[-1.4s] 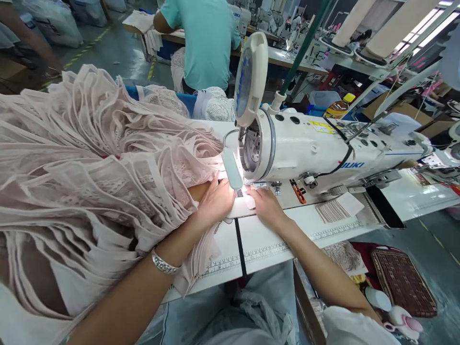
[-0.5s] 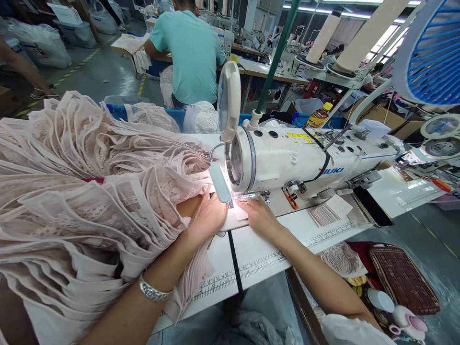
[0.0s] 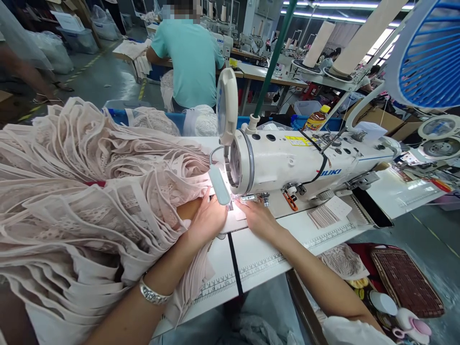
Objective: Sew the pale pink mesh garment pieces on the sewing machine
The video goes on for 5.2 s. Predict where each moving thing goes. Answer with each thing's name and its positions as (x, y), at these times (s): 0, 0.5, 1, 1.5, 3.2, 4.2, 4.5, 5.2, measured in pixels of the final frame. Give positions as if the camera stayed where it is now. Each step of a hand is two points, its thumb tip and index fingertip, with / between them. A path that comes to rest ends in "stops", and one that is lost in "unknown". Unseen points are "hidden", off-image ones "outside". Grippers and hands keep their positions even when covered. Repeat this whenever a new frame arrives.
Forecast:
pale pink mesh garment piece: hidden hidden hidden (164, 236) (188, 206) (188, 211) stops
small pink fabric tab: hidden hidden hidden hidden (303, 206) (241, 212) stops
left hand: (224, 205)/(228, 207) (226, 206)/(228, 208) (210, 202)/(215, 200) (191, 262)/(192, 259) (231, 226)/(235, 216) (221, 226)/(236, 214) (226, 231)/(237, 218) (228, 225)/(233, 224)
right hand: (250, 212)/(233, 201) (249, 212)/(233, 202) (245, 207)/(240, 204) (189, 279)/(194, 251) (296, 214)/(292, 210) (241, 208)/(242, 213) (241, 208)/(241, 213) (241, 216)/(234, 213)

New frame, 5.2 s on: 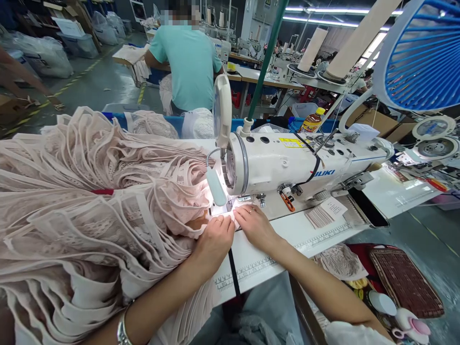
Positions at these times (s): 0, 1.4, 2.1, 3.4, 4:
small pink fabric tab: (236, 215) (234, 205) (234, 206) (232, 212) (231, 211)
left hand: (226, 226)/(230, 225) (226, 222)/(234, 211) (224, 220)/(232, 211) (225, 221)/(228, 223) (216, 222)/(228, 219)
right hand: (239, 217)/(232, 214) (245, 210)/(230, 207) (246, 212)/(233, 208) (246, 213)/(235, 217) (243, 217)/(233, 222)

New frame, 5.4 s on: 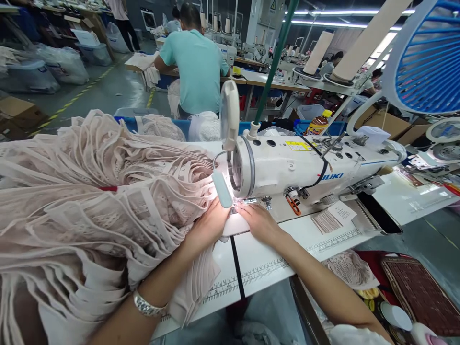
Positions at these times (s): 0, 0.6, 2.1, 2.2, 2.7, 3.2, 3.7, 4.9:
pale pink mesh garment piece: hidden hidden hidden hidden hidden hidden (168, 244) (191, 219)
small pink fabric tab: (234, 208) (242, 217) (240, 216) (241, 215) (239, 214) hidden hidden hidden
left hand: (230, 207)/(234, 209) (227, 214)/(230, 216) (230, 213)/(230, 203) (230, 213)/(230, 203) (229, 212)/(229, 202) (216, 219)/(224, 210) (184, 274)/(193, 278) (222, 244)/(232, 228)
right hand: (249, 216)/(234, 209) (250, 212)/(242, 205) (251, 215)/(237, 205) (252, 214)/(237, 205) (250, 214)/(238, 207) (242, 211)/(242, 208) (203, 292)/(211, 270) (280, 219)/(279, 218)

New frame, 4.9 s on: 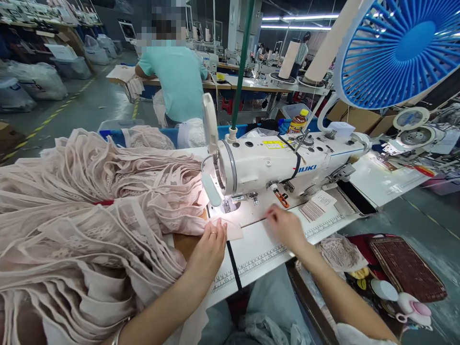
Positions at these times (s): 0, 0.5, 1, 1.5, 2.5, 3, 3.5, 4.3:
small pink fabric tab: hidden (322, 194) (246, 212) (237, 218) (235, 217) (232, 216) (231, 207) (232, 208)
left hand: (217, 242)/(226, 226) (222, 229)/(229, 218) (219, 229)/(227, 216) (221, 228)/(229, 215) (222, 230)/(231, 217) (223, 225)/(226, 221) (230, 227)/(234, 215) (226, 223)/(232, 212)
right hand: (269, 212)/(269, 212) (322, 194)/(320, 198) (248, 208)/(248, 203) (246, 217)/(242, 217) (235, 210)/(236, 215) (237, 216)/(228, 214) (241, 212)/(228, 209) (242, 210)/(228, 209)

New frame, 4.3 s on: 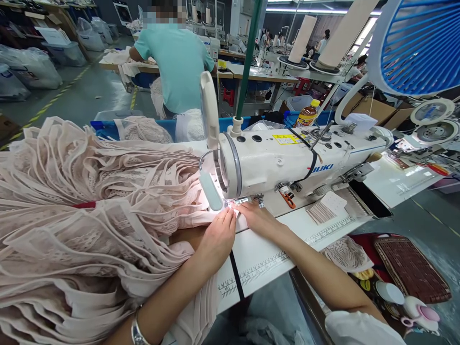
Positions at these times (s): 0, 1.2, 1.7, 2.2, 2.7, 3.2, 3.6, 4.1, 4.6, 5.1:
pale pink mesh garment piece: (184, 217) (178, 215) (177, 216) (178, 216) (178, 215) (178, 211) (179, 203) (179, 199) stops
small pink fabric tab: (234, 208) (230, 211) (231, 212) (231, 212) (230, 213) (230, 210) (230, 205) (232, 206) (236, 211) (238, 218)
left hand: (227, 226)/(234, 213) (218, 218)/(222, 220) (225, 220)/(230, 224) (225, 222)/(228, 224) (213, 225)/(229, 220) (215, 221)/(228, 216) (220, 213)/(228, 212) (219, 208)/(222, 209) (226, 213)/(225, 203) (226, 213)/(226, 204)
right hand: (245, 211)/(230, 209) (248, 214)/(231, 213) (248, 213)/(235, 216) (246, 216)/(234, 222) (244, 218)/(232, 222) (246, 216)/(231, 216) (246, 215)/(229, 210) (246, 214)/(231, 208) (245, 213)/(235, 211) (248, 216)/(231, 207)

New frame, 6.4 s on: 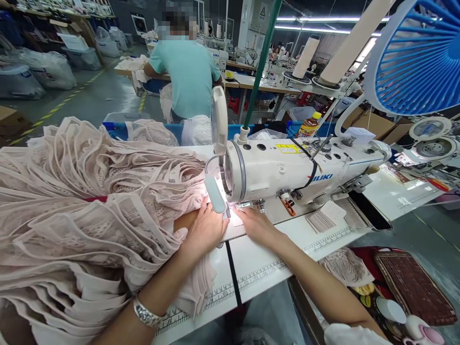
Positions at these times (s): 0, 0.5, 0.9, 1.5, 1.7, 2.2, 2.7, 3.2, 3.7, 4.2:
pale pink mesh garment piece: hidden hidden (158, 245) (185, 228) (179, 231) (171, 246) (189, 225) (181, 230) (180, 229) (187, 221)
small pink fabric tab: hidden hidden hidden hidden hidden hidden hidden (322, 210) (327, 208) (309, 205)
left hand: (226, 217)/(226, 206) (208, 206)/(210, 202) (185, 266)/(196, 252) (203, 262)/(221, 247) (211, 247)/(222, 245) (214, 259)/(217, 270) (207, 268)/(219, 266) (219, 236)/(221, 240) (207, 246)/(228, 228) (224, 237)/(235, 226)
right hand: (246, 219)/(231, 210) (234, 216)/(236, 212) (218, 235)/(217, 235) (231, 251)/(240, 240) (230, 250)/(237, 241) (231, 261)/(226, 255) (229, 226)/(233, 217) (322, 210)/(325, 210) (327, 212)/(326, 216) (304, 211)/(303, 214)

